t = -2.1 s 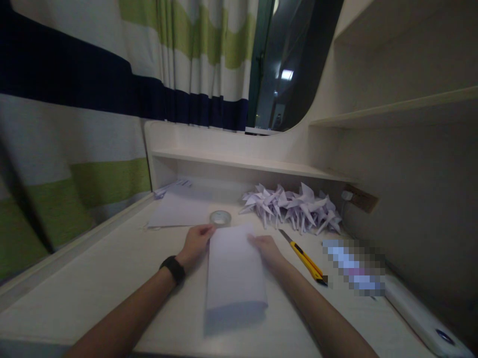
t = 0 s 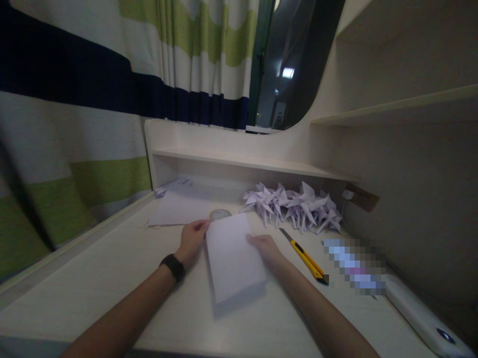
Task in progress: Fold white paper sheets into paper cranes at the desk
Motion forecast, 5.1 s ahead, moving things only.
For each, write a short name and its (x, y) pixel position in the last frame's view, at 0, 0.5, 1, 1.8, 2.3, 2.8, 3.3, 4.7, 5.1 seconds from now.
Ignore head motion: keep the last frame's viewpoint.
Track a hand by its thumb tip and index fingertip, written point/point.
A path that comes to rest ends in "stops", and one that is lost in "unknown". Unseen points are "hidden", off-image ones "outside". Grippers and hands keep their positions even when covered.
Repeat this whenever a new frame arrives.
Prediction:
white paper sheet: (234, 257) (234, 257) (235, 257) (233, 251) (231, 253) (229, 254) (232, 251) (225, 286) (225, 282)
left hand: (213, 223)/(213, 224) (214, 223)/(214, 225) (213, 223)/(213, 224) (213, 222)/(212, 223) (210, 221)/(210, 223) (208, 222)/(207, 223) (208, 219)/(211, 221) (220, 236)/(216, 243) (220, 236)/(214, 241)
right hand: (247, 236)/(248, 250) (246, 236)/(250, 250) (247, 236)/(250, 251) (247, 237)/(249, 250) (246, 238)/(248, 249) (247, 241)/(250, 250) (248, 237)/(254, 247) (249, 266)/(261, 268) (252, 267)/(264, 268)

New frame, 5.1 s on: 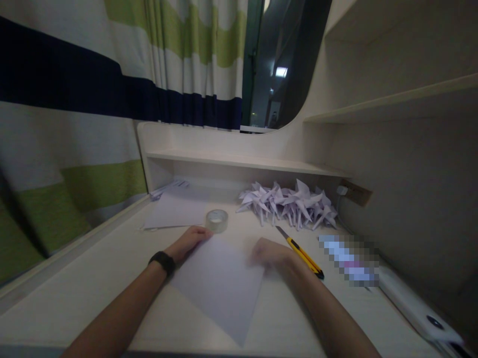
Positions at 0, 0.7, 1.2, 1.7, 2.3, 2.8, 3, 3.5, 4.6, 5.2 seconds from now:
white paper sheet: (222, 281) (221, 275) (222, 271) (228, 285) (241, 285) (237, 305) (235, 307) (236, 303) (233, 297) (238, 291)
left hand: (216, 236)/(210, 242) (213, 232)/(208, 239) (212, 231)/(208, 237) (220, 236)/(216, 246) (225, 251)/(219, 259) (231, 264)/(222, 272) (231, 263)/(224, 270) (231, 259)/(226, 266) (230, 256)/(226, 263) (224, 255)/(221, 261)
right hand: (248, 265)/(260, 266) (251, 257)/(265, 259) (255, 250)/(266, 254) (241, 255)/(249, 260) (244, 251)/(244, 255) (237, 261)/(236, 265) (237, 261)/(236, 264) (236, 254)/(236, 259) (234, 251)/(236, 254) (238, 246)/(240, 251)

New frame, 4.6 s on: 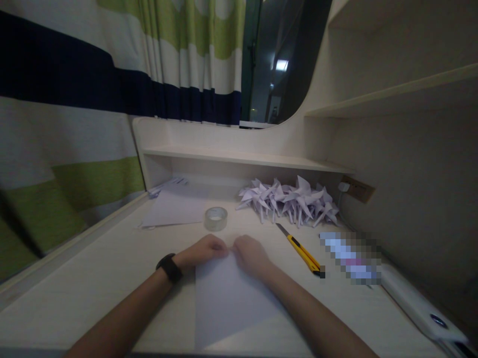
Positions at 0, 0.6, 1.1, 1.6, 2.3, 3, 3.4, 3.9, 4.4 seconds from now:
white paper sheet: (233, 295) (238, 289) (241, 276) (235, 295) (230, 293) (227, 278) (228, 274) (239, 267) (243, 257)
left hand: (230, 254)/(226, 261) (224, 253)/(220, 259) (216, 241)/(210, 250) (228, 256)/(223, 263) (221, 252)/(214, 258) (216, 244)/(208, 250) (216, 242)/(208, 248) (216, 240)/(208, 248) (215, 235)/(210, 244)
right hand: (234, 249)/(236, 252) (238, 244)/(240, 249) (247, 240)/(248, 245) (236, 251)/(238, 256) (249, 258)/(248, 260) (265, 250)/(264, 252) (261, 234)/(259, 236) (257, 235)/(262, 239) (262, 226)/(265, 233)

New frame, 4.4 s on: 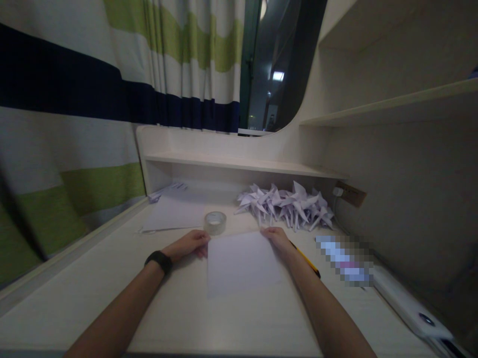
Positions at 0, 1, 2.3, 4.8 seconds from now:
white paper sheet: (241, 261) (236, 258) (238, 263) (233, 249)
right hand: (260, 230)/(263, 237) (259, 230)/(262, 238) (258, 239)/(256, 235) (259, 231)/(262, 238)

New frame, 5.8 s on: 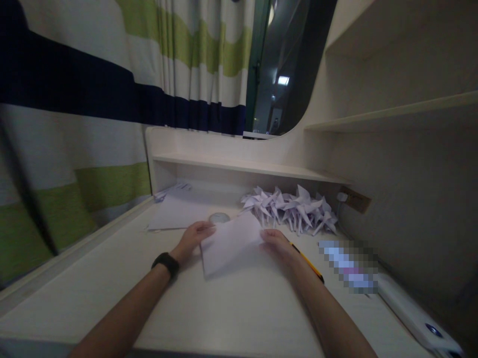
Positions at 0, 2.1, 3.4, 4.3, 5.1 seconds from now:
white paper sheet: (232, 243) (251, 272) (252, 273) (245, 292) (235, 282)
yellow utility knife: (308, 262) (308, 262) (286, 287) (284, 274) (285, 308)
left hand: (215, 229)/(214, 227) (243, 236)/(234, 244) (252, 236)/(251, 250) (253, 274)/(254, 262) (244, 264)/(250, 254)
right hand: (260, 233)/(260, 241) (268, 230)/(270, 227) (300, 305)/(287, 287) (280, 278)/(268, 271) (295, 314)/(279, 305)

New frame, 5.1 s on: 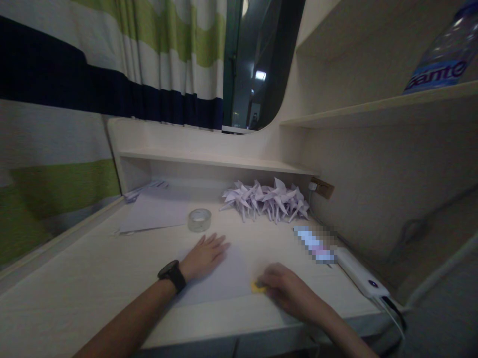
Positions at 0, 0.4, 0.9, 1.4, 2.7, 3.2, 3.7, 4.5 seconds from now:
yellow utility knife: (263, 287) (265, 285) (266, 287) (266, 290) (267, 298) (264, 300) (265, 307) (276, 304)
left hand: (225, 254)/(231, 245) (234, 273)/(242, 258) (240, 286)/(242, 257) (240, 287)/(245, 262) unknown
right hand: (272, 291)/(258, 286) (259, 293)/(254, 288) (259, 291)/(256, 291) (259, 295)/(258, 298) (259, 301)/(258, 305) (256, 303)/(257, 309) (260, 314)/(254, 312) (272, 312)/(265, 307)

